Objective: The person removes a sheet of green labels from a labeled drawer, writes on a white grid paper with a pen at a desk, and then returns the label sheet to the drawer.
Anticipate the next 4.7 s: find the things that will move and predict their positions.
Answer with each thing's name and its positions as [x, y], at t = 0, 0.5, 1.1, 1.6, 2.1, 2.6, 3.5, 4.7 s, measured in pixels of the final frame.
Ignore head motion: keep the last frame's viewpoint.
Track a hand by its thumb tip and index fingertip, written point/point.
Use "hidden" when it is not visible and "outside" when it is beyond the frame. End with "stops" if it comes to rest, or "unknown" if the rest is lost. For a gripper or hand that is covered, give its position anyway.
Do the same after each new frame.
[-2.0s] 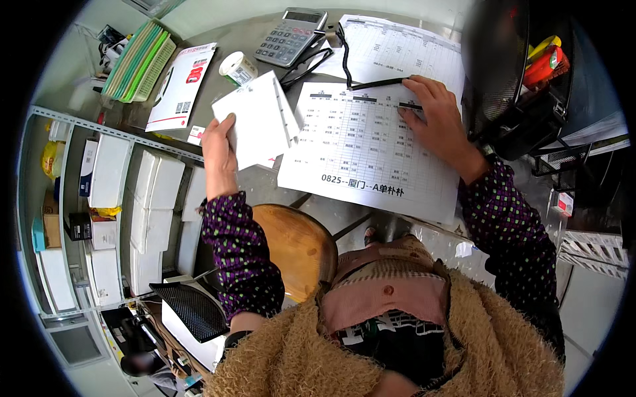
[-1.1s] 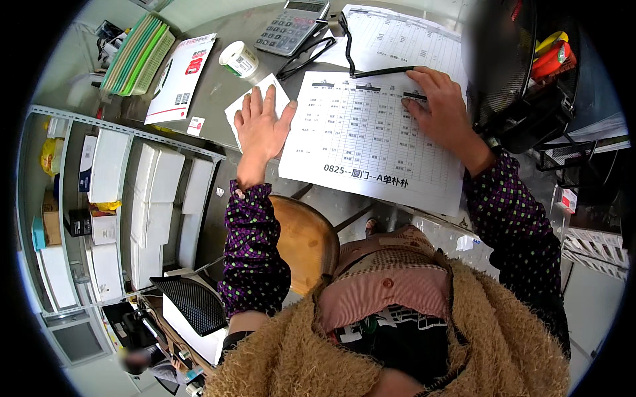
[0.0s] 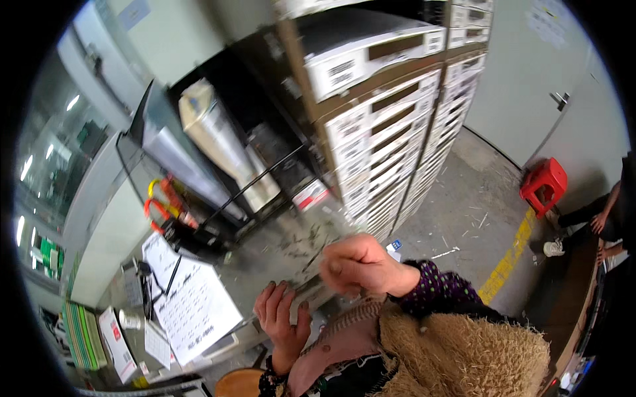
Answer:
white plastic drawer: hidden hidden hidden [463, 137] [463, 137] [463, 137] [466, 167] [468, 208]
white plastic drawer: hidden hidden hidden [467, 125] [467, 125] [447, 136] [462, 149] [442, 129]
left hand: [301, 305]/[292, 294] [357, 248]/[338, 235] [351, 249]/[331, 239] [340, 239]/[324, 233] [338, 242]/[321, 239] [338, 248]/[322, 243] [341, 251]/[325, 245] [457, 162]/[453, 143]
right hand: [327, 269]/[339, 281] [442, 194]/[440, 195] [476, 67]/[476, 52] [460, 65]/[462, 47] [454, 78]/[464, 58] [448, 140]/[449, 139] [476, 161]/[474, 171] [563, 155]/[556, 153]

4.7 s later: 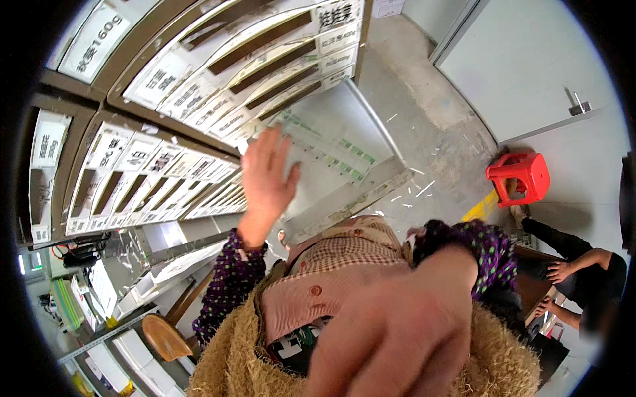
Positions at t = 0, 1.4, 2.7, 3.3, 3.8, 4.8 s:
green label sheet with white grid backing: [323, 174] [323, 174] [299, 159] [315, 161] [384, 205] [244, 385]
green label sheet with white grid backing: hidden hidden hidden hidden [337, 248] [207, 253]
left hand: [296, 166]/[290, 137] [301, 192]/[286, 166] [276, 199]/[266, 182] [261, 208]/[249, 187] [241, 208]/[244, 183] outside
right hand: [378, 385]/[336, 379] [337, 190]/[328, 180] [340, 187]/[333, 182] [355, 191]/[352, 184] [444, 314]/[450, 288] [238, 248]/[216, 194]

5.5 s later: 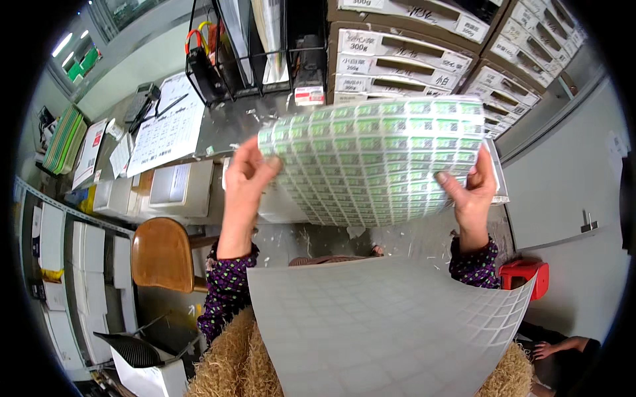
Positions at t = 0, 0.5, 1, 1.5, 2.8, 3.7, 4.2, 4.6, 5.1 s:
green label sheet with white grid backing: [376, 159] [390, 171] [381, 183] [355, 185] [308, 196] [334, 181] [350, 166] [342, 171] [309, 171]
left hand: [272, 155]/[262, 131] [309, 147]/[292, 109] [311, 148]/[307, 121] [307, 138]/[304, 125] [300, 125]/[290, 71] [321, 120]/[320, 120] [327, 102]/[326, 105] [338, 118]/[348, 111] [279, 75]/[288, 76]
right hand: [440, 174]/[467, 131] [468, 183]/[492, 152] [464, 197]/[473, 174] [415, 206]/[417, 193] [347, 186]/[339, 148] [347, 127]/[339, 117] [363, 112]/[354, 96] [377, 100]/[373, 81] [415, 152]/[409, 135]

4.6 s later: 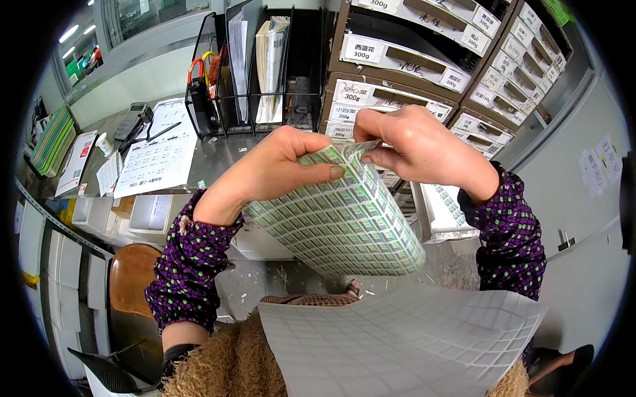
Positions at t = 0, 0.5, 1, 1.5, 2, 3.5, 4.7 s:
green label sheet with white grid backing: [338, 218] [306, 217] [273, 200] [253, 184] [234, 195] [224, 176] [60, 202]
narrow strip of green labels: hidden [377, 197] [417, 222] [440, 234] [310, 220] [439, 189] hidden
left hand: [336, 171]/[344, 164] [283, 124]/[290, 126] [224, 117]/[230, 117] [218, 121]/[222, 122] [193, 125]/[189, 125] [170, 133]/[173, 130] [34, 252]/[33, 249]
right hand: [370, 155]/[369, 139] [403, 202]/[400, 189] [464, 248]/[467, 247] [437, 236]/[445, 213] [312, 233]/[296, 205] [434, 207]/[436, 197] [363, 178]/[362, 164]

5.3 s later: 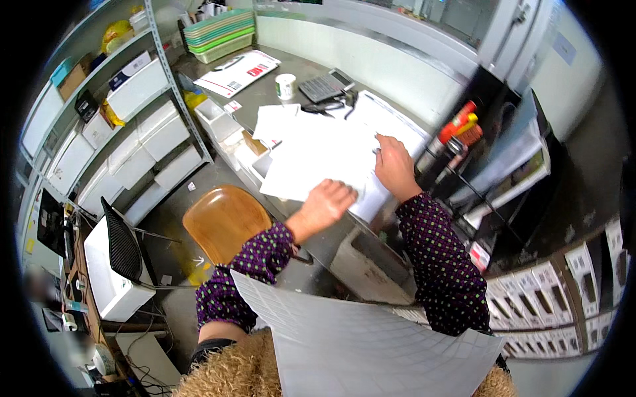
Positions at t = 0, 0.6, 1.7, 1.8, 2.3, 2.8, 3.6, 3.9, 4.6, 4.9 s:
black pen with coiled cord: [385, 148] [384, 146] [420, 70] [418, 67] [371, 121] [351, 145] [350, 148] [375, 104] [348, 139] [350, 143]
green label sheet with white grid backing: [363, 347] [363, 347] [297, 124] [330, 145] [328, 170] [317, 169] [317, 169] [327, 159] [342, 107] [347, 114]
green label sheet with white grid backing: [320, 159] [300, 154] stops
left hand: [343, 204]/[352, 193] [282, 207]/[295, 175] [263, 106]/[275, 96] [275, 135]/[285, 130] [282, 159]/[294, 162] [291, 166]/[295, 158] [289, 164]/[293, 156] [288, 139]/[295, 129] [305, 115]/[307, 112] [308, 117]/[307, 116]
right hand: [378, 153]/[377, 142] [389, 149]/[389, 144] [420, 88]/[424, 93] [416, 84]/[421, 91] [354, 131]/[360, 133] [340, 154]/[343, 158] [344, 161]/[348, 162] [394, 117]/[395, 120] [339, 151]/[343, 154] [342, 153]/[347, 156]

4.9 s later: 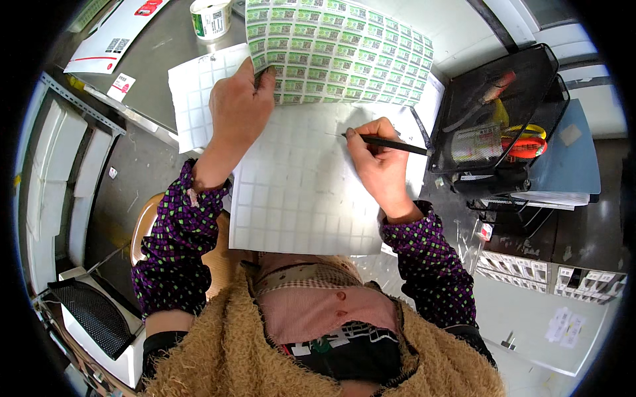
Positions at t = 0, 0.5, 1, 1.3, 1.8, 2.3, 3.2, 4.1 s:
black pen with coiled cord: [386, 143] [376, 156] [435, 96] hidden hidden hidden hidden hidden
green label sheet with white grid backing: [338, 55] [336, 54] [316, 10] [341, 160] [331, 164] [275, 169] [309, 166] [329, 138]
green label sheet with white grid backing: [310, 181] [310, 181] [310, 181] [310, 181] [297, 179] [280, 177] [309, 172] [329, 146]
left hand: [270, 69]/[265, 65] [267, 70]/[264, 66] [245, 67]/[248, 53] [237, 172]/[271, 170] [256, 157]/[265, 148] [207, 226]/[210, 216] [316, 253]/[333, 239] [337, 255]/[331, 210]
right hand: [345, 131]/[356, 138] [337, 146]/[350, 153] [420, 97]/[422, 114] [440, 105]/[437, 105] [352, 97]/[365, 71] [385, 87]/[395, 74] [356, 87]/[370, 84] [426, 83]/[449, 84]

